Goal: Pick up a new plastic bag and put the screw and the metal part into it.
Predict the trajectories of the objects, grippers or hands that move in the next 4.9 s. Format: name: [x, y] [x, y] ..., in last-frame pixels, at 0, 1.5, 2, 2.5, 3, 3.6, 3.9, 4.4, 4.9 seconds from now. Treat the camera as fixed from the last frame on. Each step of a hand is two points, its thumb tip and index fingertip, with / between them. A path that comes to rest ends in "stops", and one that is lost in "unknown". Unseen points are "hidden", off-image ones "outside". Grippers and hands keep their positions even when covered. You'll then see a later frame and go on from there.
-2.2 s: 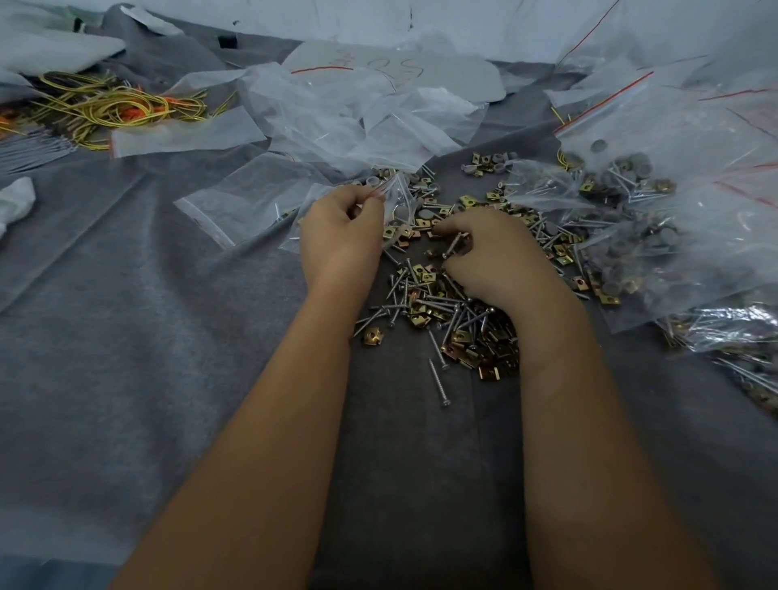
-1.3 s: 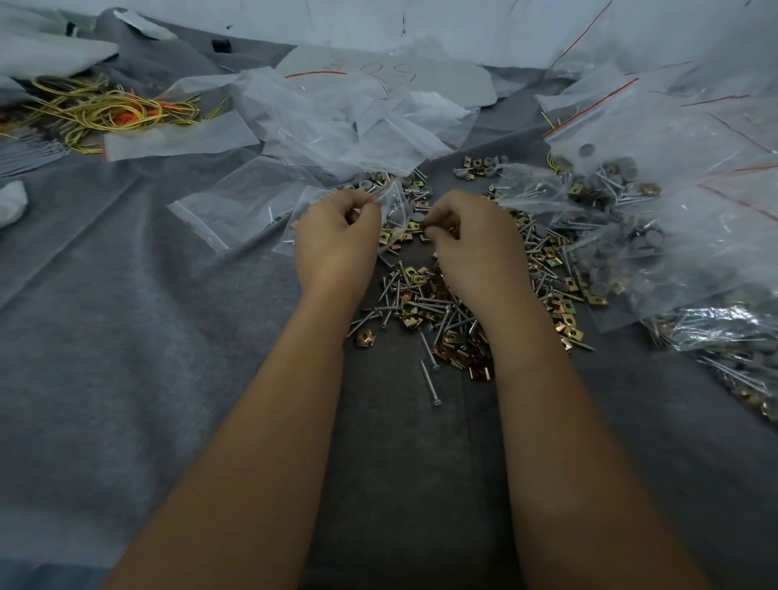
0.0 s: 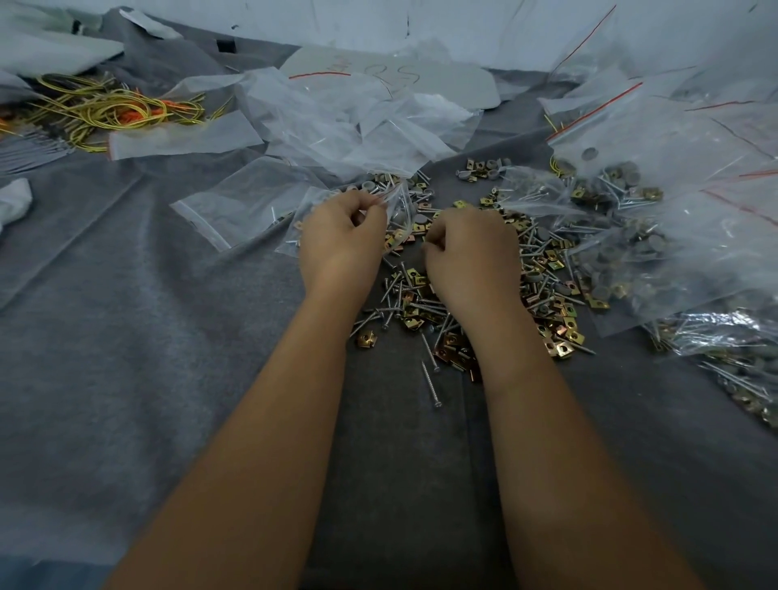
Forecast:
right hand: [426, 231]/[431, 230] [448, 249]/[419, 243] [424, 265]/[424, 258] [439, 245]/[424, 228] [418, 272]/[417, 266] [420, 205]/[404, 202] [418, 200]/[407, 200] [421, 270]/[405, 259] [431, 232]/[429, 228]

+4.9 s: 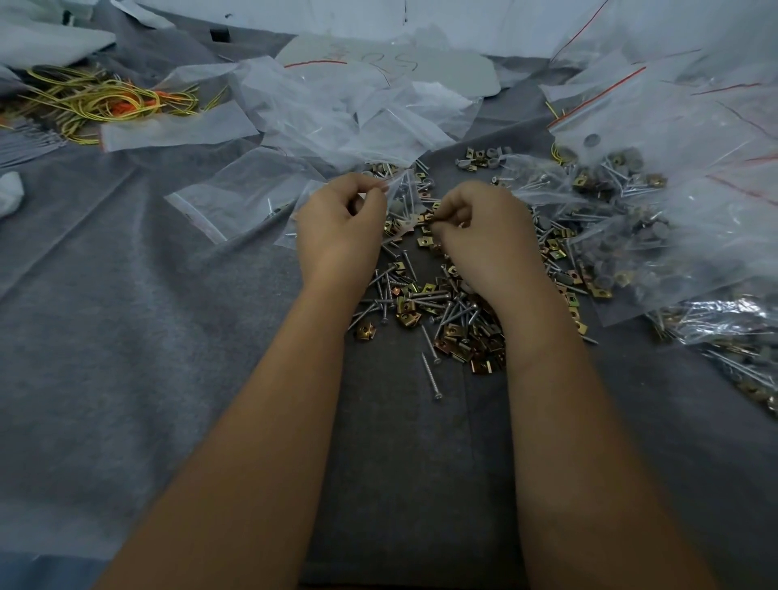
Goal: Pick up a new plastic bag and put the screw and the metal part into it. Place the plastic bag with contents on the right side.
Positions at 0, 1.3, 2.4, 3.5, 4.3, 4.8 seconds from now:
small clear zip bag: [367, 204] [401, 197] [399, 208] [516, 116] hidden hidden
left hand: [374, 193]/[395, 187] [359, 151]/[366, 153] [412, 184]/[415, 186] [477, 142]/[475, 156] [439, 169]/[469, 154] [289, 213]/[283, 188]
right hand: [430, 222]/[428, 217] [447, 175]/[447, 167] [415, 188]/[425, 181] [538, 117]/[543, 124] [464, 163]/[446, 150] [410, 208]/[391, 205]

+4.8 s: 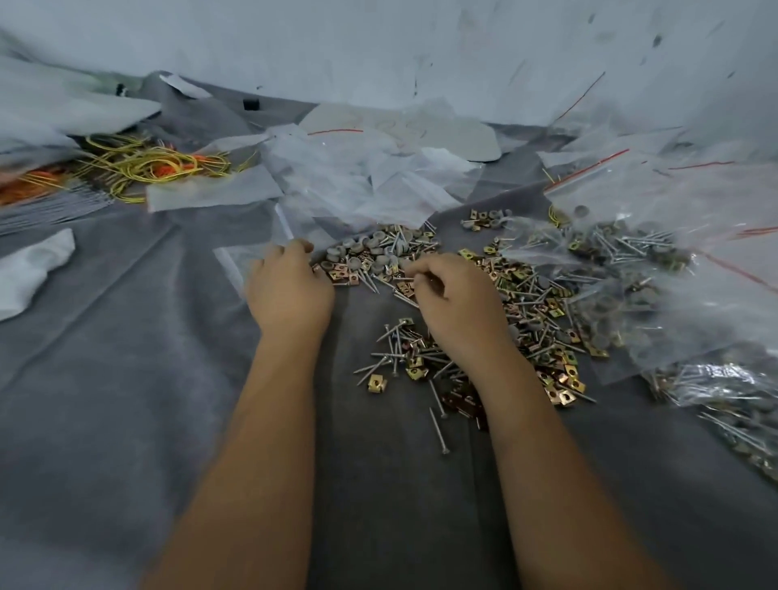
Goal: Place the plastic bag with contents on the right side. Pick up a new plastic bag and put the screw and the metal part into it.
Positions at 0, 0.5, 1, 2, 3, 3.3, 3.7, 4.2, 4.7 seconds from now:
small clear zip bag: [267, 253] [356, 231] [391, 254] [424, 257] [404, 247] [392, 256] [349, 255] [369, 263] [369, 269]
silver screw: hidden hidden hidden hidden hidden hidden [405, 301] [410, 280] hidden
left hand: [308, 270]/[304, 246] [361, 236]/[358, 207] [341, 240]/[310, 210] [428, 274]/[434, 279] [366, 229]/[370, 235] [372, 242]/[375, 237] [344, 257]/[351, 241] [387, 267]/[388, 273] [381, 257]/[384, 264]
right hand: [419, 271]/[402, 267] [408, 257]/[415, 228] [428, 263]/[421, 264] [426, 261]/[441, 252] [432, 260]/[432, 281] [435, 252]/[438, 235] [412, 297]/[409, 294] [419, 279]/[421, 281] [437, 288]/[406, 260]

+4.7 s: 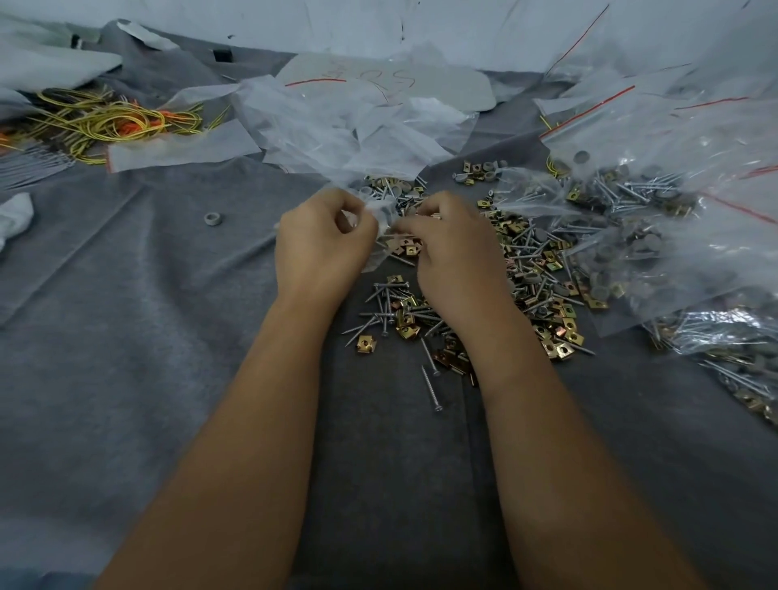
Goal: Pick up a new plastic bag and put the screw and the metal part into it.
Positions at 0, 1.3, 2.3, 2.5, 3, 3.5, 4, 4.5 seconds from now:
small clear zip bag: [353, 221] [349, 220] [346, 221] [346, 220] [357, 224] [341, 213] [338, 210] [346, 220]
left hand: [367, 211]/[370, 218] [370, 210]/[378, 228] [361, 213]/[366, 233] [361, 212]/[368, 229] [367, 206]/[383, 220] [336, 194]/[355, 203] [335, 187]/[356, 195] [361, 198]/[379, 205]
right hand: [428, 242]/[393, 214] [401, 247]/[405, 242] [373, 280]/[365, 277] [386, 243]/[380, 250] [400, 197]/[394, 183] [368, 246]/[375, 253] [377, 250]/[386, 251] [391, 223]/[378, 202]

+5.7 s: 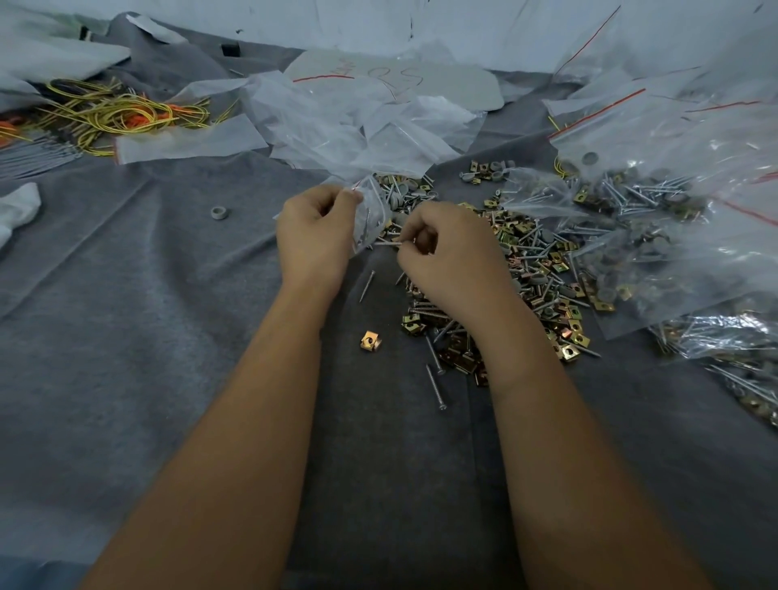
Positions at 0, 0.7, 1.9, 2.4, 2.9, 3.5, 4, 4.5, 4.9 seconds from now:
small clear zip bag: [350, 214] [353, 217] [355, 218] [353, 217] [353, 217] [357, 222] [331, 199] [341, 220] [339, 219]
left hand: [350, 194]/[363, 208] [361, 196]/[365, 217] [369, 196]/[372, 218] [355, 196]/[362, 216] [357, 197]/[368, 212] [373, 202]/[375, 225] [316, 176]/[337, 195] [358, 196]/[371, 215] [356, 198]/[366, 216]
right hand: [405, 245]/[398, 244] [407, 223]/[390, 194] [401, 231]/[396, 221] [393, 255]/[386, 249] [409, 236]/[400, 229] [390, 223]/[387, 196] [396, 335]/[383, 303] [398, 237]/[408, 243] [409, 248]/[406, 245]

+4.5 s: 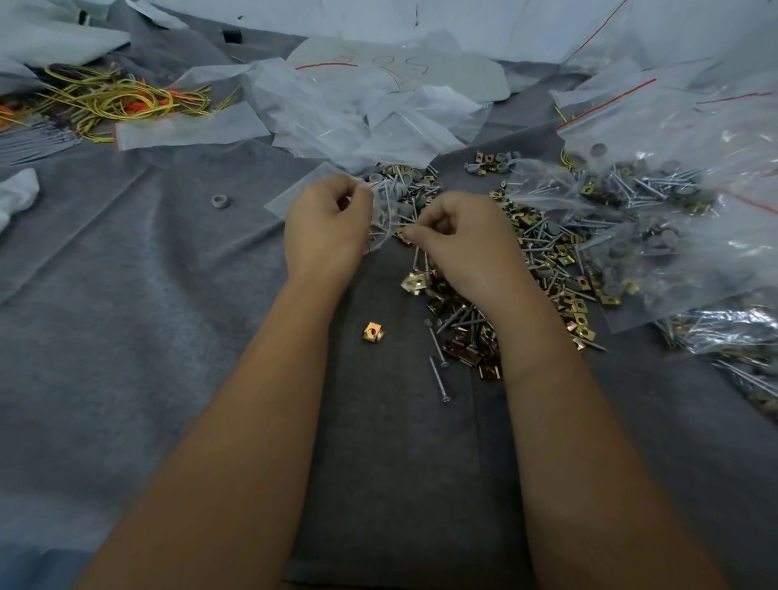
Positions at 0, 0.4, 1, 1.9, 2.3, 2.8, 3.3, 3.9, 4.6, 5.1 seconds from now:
small clear zip bag: [344, 209] [342, 208] [342, 207] [345, 213] [346, 211] [351, 214] [363, 208] [349, 208] [353, 206] [357, 212]
brass metal clip: hidden [398, 289] [402, 239] [409, 206] [399, 204] hidden hidden hidden hidden hidden
left hand: [362, 185]/[374, 205] [359, 187]/[369, 205] [364, 187]/[375, 197] [391, 204]/[398, 211] [386, 199]/[394, 206] [421, 228]/[426, 196] [366, 187]/[381, 175] [370, 194]/[382, 178] [366, 180]/[374, 204] [380, 195]/[392, 210]
right hand: [402, 227]/[412, 234] [413, 239]/[410, 236] [406, 249]/[392, 216] [419, 213]/[415, 193] [431, 211]/[427, 206] [437, 195]/[433, 190] [441, 200]/[417, 188] [410, 259]/[396, 253] [413, 241]/[420, 240] [396, 211]/[390, 195]

